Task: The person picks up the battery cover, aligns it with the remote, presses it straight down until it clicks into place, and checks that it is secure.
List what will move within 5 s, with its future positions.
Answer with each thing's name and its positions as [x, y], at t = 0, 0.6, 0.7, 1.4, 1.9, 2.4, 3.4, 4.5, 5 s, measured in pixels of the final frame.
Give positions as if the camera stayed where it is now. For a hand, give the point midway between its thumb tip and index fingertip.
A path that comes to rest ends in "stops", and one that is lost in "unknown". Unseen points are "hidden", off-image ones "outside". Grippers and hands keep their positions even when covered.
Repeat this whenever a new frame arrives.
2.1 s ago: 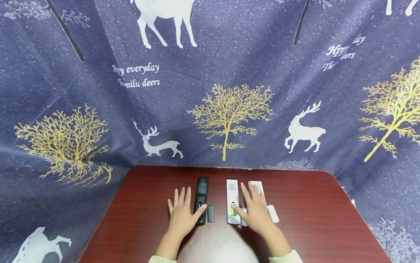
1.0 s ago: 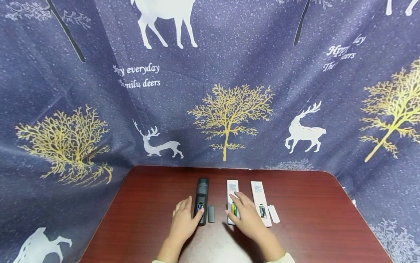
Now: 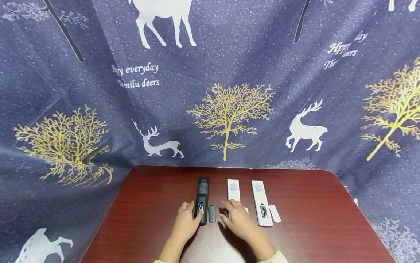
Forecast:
right hand: [220, 208] [217, 209] [216, 209] [214, 213] [212, 214] [211, 214] [210, 213] [211, 212] [213, 210]

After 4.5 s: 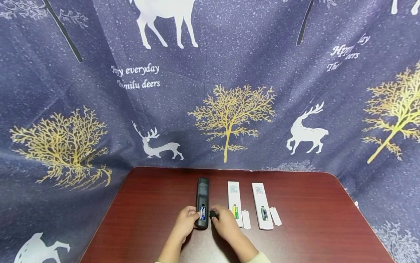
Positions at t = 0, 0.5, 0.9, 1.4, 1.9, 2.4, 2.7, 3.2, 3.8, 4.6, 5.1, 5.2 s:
black remote control: [203, 202] [206, 200] [210, 200] [214, 198] [217, 197] [219, 198] [220, 198] [221, 199] stops
black battery cover: [213, 214] [216, 212] [219, 209] [223, 209] [225, 209] [224, 207] [224, 208] [222, 210] stops
left hand: [199, 213] [202, 211] [206, 210] [211, 210] [213, 212] [215, 213] stops
right hand: [211, 215] [213, 213] [216, 210] [220, 207] [222, 205] [222, 203] [221, 203] [220, 206] [219, 207] [220, 208] [223, 205] [226, 202]

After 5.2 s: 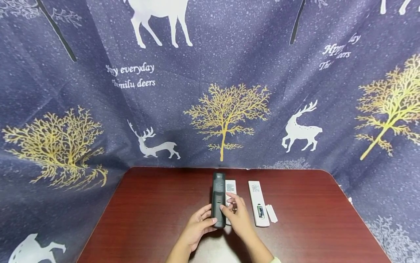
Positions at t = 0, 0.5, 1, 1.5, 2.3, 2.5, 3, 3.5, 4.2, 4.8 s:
black remote control: [219, 199] [221, 200] [221, 200] [221, 200] [221, 201] [220, 201] [220, 200] [219, 200] [214, 199] [208, 199]
black battery cover: [219, 210] [219, 211] [219, 211] [219, 211] [219, 212] [219, 212] [219, 212] [218, 212] [214, 210] [208, 209]
left hand: [214, 214] [215, 215] [216, 215] [217, 215] [216, 215] [216, 215] [216, 214] [214, 213] [209, 212] [204, 211]
right hand: [222, 201] [223, 199] [222, 199] [222, 199] [223, 199] [223, 200] [224, 199] [224, 200] [218, 204] [213, 208]

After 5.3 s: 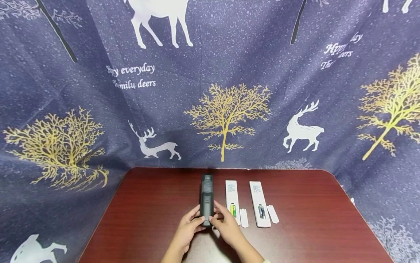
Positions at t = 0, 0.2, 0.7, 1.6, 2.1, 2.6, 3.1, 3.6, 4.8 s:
right hand: [211, 211] [209, 211] [206, 214] [205, 214] [203, 214] [204, 215] [204, 215] [203, 215] [206, 218]

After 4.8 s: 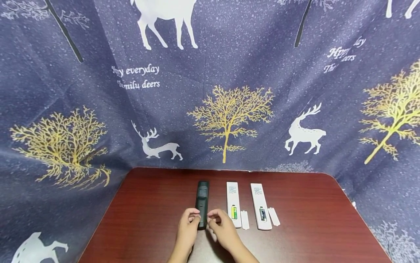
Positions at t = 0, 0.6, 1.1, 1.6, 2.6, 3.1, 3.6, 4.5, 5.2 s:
left hand: [199, 217] [205, 215] [209, 215] [212, 216] [219, 221] [223, 223] [226, 222] [227, 219] [228, 216]
right hand: [207, 219] [217, 214] [225, 212] [235, 211] [244, 214] [246, 216] [245, 217] [243, 215] [241, 216]

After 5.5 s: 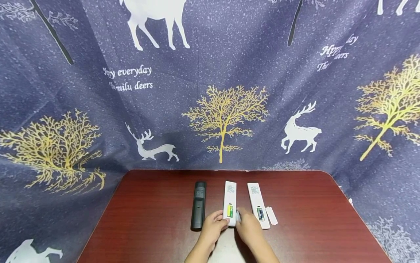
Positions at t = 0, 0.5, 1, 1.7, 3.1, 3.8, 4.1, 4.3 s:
white remote with yellow-green batteries: [230, 204] [230, 203] [228, 201] [226, 202] stops
white battery cover: [238, 216] [238, 216] [238, 212] [236, 211] [233, 207] [229, 207] [227, 208] [226, 209]
right hand: [237, 216] [237, 215] [238, 211] [234, 210] [233, 203] [229, 204] [227, 206] [226, 207]

